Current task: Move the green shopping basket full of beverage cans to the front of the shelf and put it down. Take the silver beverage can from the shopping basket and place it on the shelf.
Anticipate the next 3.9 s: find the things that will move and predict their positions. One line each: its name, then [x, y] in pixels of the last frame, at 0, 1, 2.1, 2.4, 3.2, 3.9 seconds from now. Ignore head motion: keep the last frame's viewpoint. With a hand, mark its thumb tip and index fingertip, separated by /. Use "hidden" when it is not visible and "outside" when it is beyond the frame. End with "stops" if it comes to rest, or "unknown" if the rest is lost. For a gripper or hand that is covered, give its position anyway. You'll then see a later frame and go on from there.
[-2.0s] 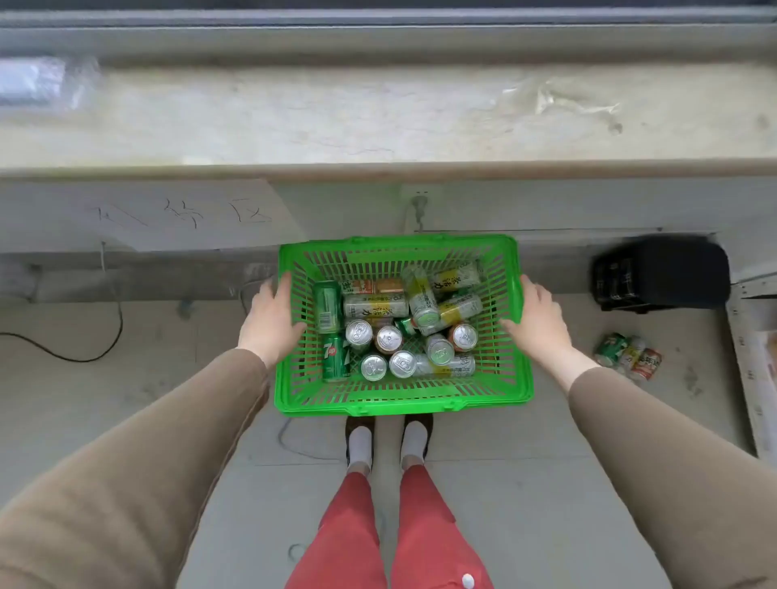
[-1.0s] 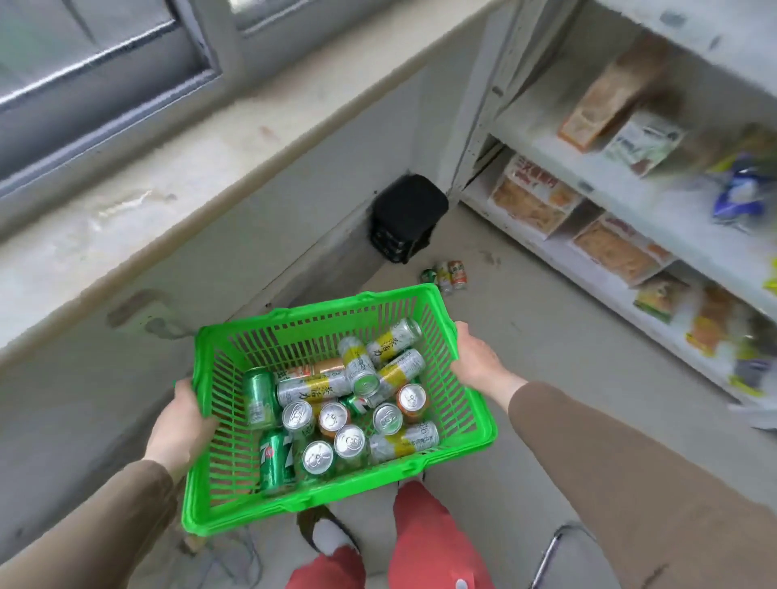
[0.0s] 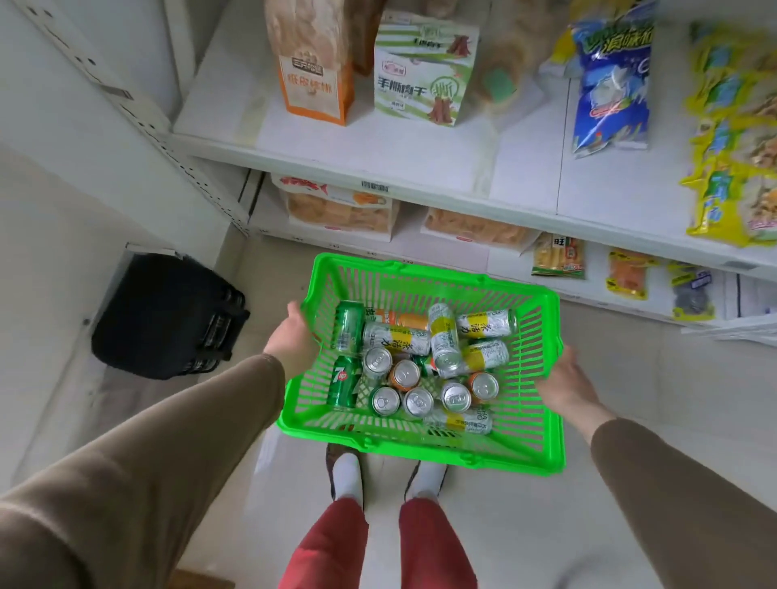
green shopping basket: [425, 362] [428, 319] stops
silver can with yellow band: [378, 363] [378, 363] [440, 207] outside outside outside
left hand: [306, 342]/[297, 312] [380, 325]/[376, 287] [388, 262]/[346, 181] outside outside outside
right hand: [544, 382]/[557, 359] [462, 320]/[468, 294] [418, 201]/[449, 136] unknown

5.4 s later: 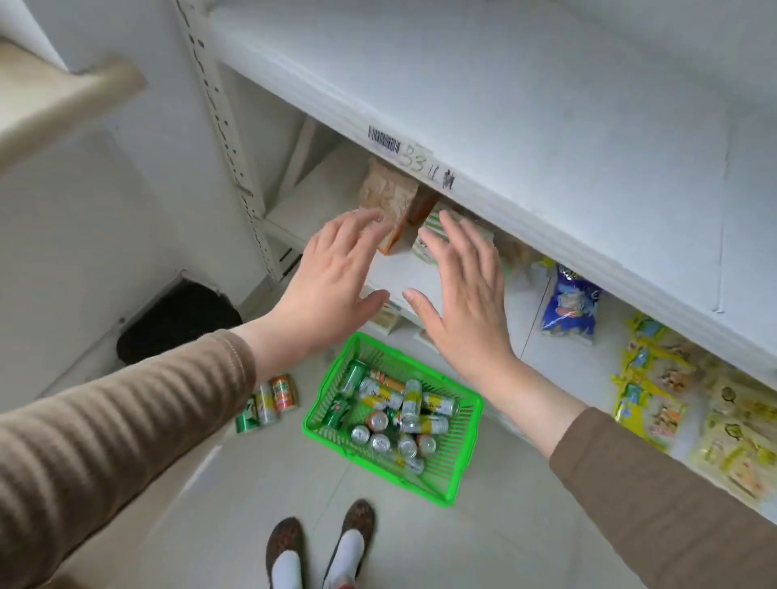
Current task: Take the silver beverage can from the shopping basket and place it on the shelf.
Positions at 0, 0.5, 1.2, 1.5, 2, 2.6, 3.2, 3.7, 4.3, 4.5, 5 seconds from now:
silver can with yellow band: [381, 393] [381, 393] [381, 393] [361, 390] [376, 366] outside outside outside outside outside outside
left hand: [385, 292]/[389, 223] [353, 418]/[354, 380] [354, 420]/[354, 391] [351, 422]/[352, 390] [357, 358]/[349, 301] [440, 147]/[437, 21] [448, 69]/outside [438, 45]/outside outside outside [435, 19]/outside
right hand: [407, 286]/[427, 228] [385, 402]/[397, 375] [391, 405]/[391, 385] [383, 406]/[397, 389] [397, 351]/[420, 324] [522, 119]/[530, 118] outside [443, 20]/outside outside outside [459, 5]/outside

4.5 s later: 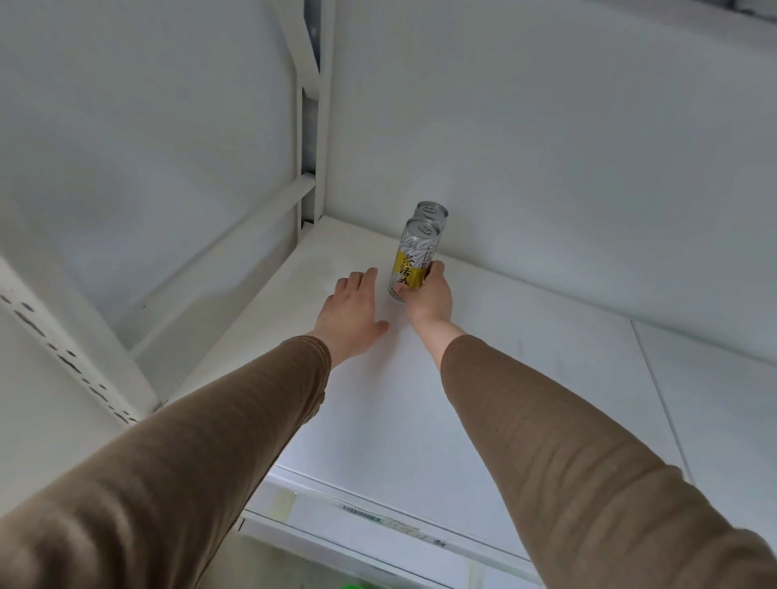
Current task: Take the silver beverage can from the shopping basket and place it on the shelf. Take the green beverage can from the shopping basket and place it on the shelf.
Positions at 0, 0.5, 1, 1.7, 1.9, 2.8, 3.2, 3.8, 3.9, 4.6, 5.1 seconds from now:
green 7-Up can: outside outside outside outside outside outside outside [521, 426] [510, 396] [475, 308] [469, 265]
left hand: [386, 321]/[371, 266] [384, 365]/[370, 305] outside/[401, 573] outside outside outside outside [500, 517]/[474, 443] [494, 483]/[471, 414] [451, 369]/[439, 319] [453, 327]/[447, 288]
right hand: [398, 285]/[419, 277] [402, 346]/[435, 306] outside/[455, 561] outside outside outside outside [477, 434]/[526, 408] [469, 402]/[518, 376] [451, 329]/[479, 313] [452, 287]/[474, 274]

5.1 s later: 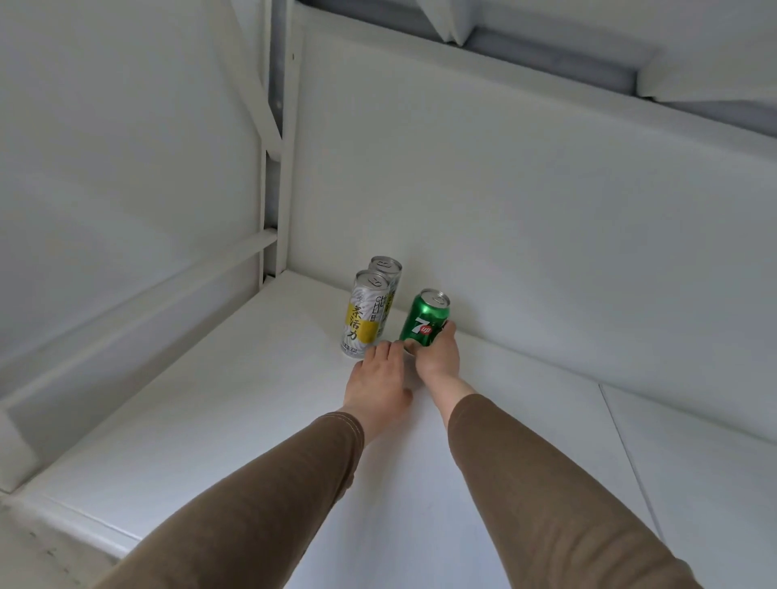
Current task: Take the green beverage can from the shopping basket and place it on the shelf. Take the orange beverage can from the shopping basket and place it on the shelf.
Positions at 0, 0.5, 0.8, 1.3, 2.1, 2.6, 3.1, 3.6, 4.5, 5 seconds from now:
orange soda can: outside outside outside outside outside outside outside outside [488, 438] [473, 348]
left hand: [404, 386]/[400, 343] [396, 416]/[381, 361] [385, 505]/[362, 430] outside outside outside outside outside [456, 498]/[432, 433] [453, 409]/[436, 365]
right hand: [407, 344]/[431, 331] [408, 387]/[448, 350] [392, 496]/[422, 425] outside outside outside outside outside [464, 455]/[490, 444] [457, 362]/[479, 353]

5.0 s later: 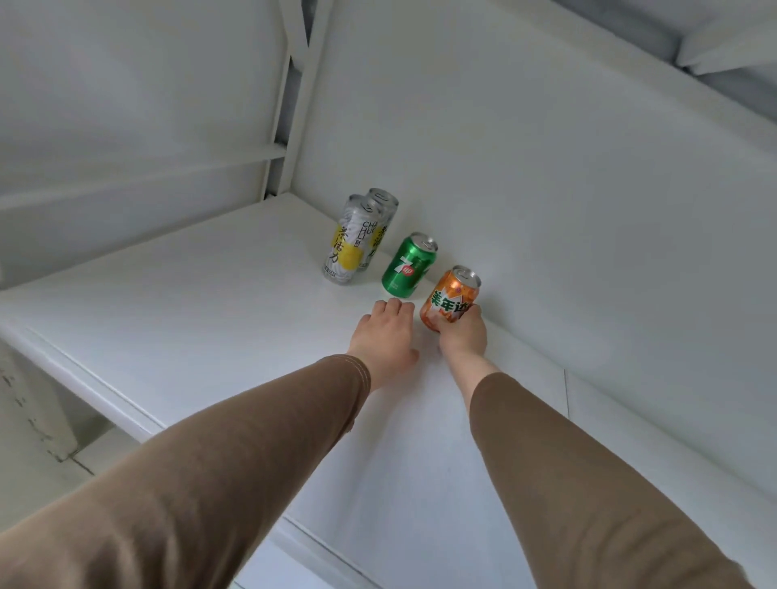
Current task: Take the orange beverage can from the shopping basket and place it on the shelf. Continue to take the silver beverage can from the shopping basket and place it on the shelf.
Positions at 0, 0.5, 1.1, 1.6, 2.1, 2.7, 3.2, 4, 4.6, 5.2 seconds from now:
silver can with yellow band: outside outside outside outside outside outside outside [363, 484] [325, 327] [323, 254]
left hand: [413, 346]/[408, 305] [413, 352]/[408, 311] [366, 502]/[374, 411] outside outside outside outside [253, 551]/[267, 424] [248, 394]/[262, 317] [265, 317]/[281, 266]
right hand: [431, 311]/[455, 310] [435, 315]/[475, 310] [393, 488]/[420, 422] outside outside outside outside [331, 402]/[384, 391] [284, 331]/[336, 319] [291, 283]/[324, 286]

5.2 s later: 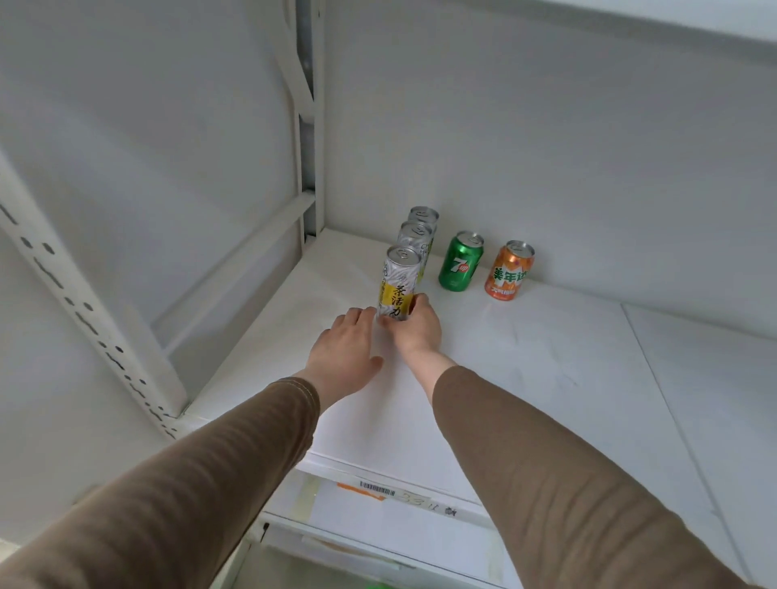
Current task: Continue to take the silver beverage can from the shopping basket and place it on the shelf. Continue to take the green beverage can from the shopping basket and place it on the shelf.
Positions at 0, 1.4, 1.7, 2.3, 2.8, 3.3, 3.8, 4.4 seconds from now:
green 7-Up can: outside outside outside outside outside outside outside [572, 397]
left hand: [379, 354]/[372, 308] [429, 523]/[407, 455] outside outside outside outside outside [546, 451]/[523, 394]
right hand: [377, 316]/[402, 308] [464, 510]/[467, 444] outside outside outside outside outside [546, 377]/[550, 354]

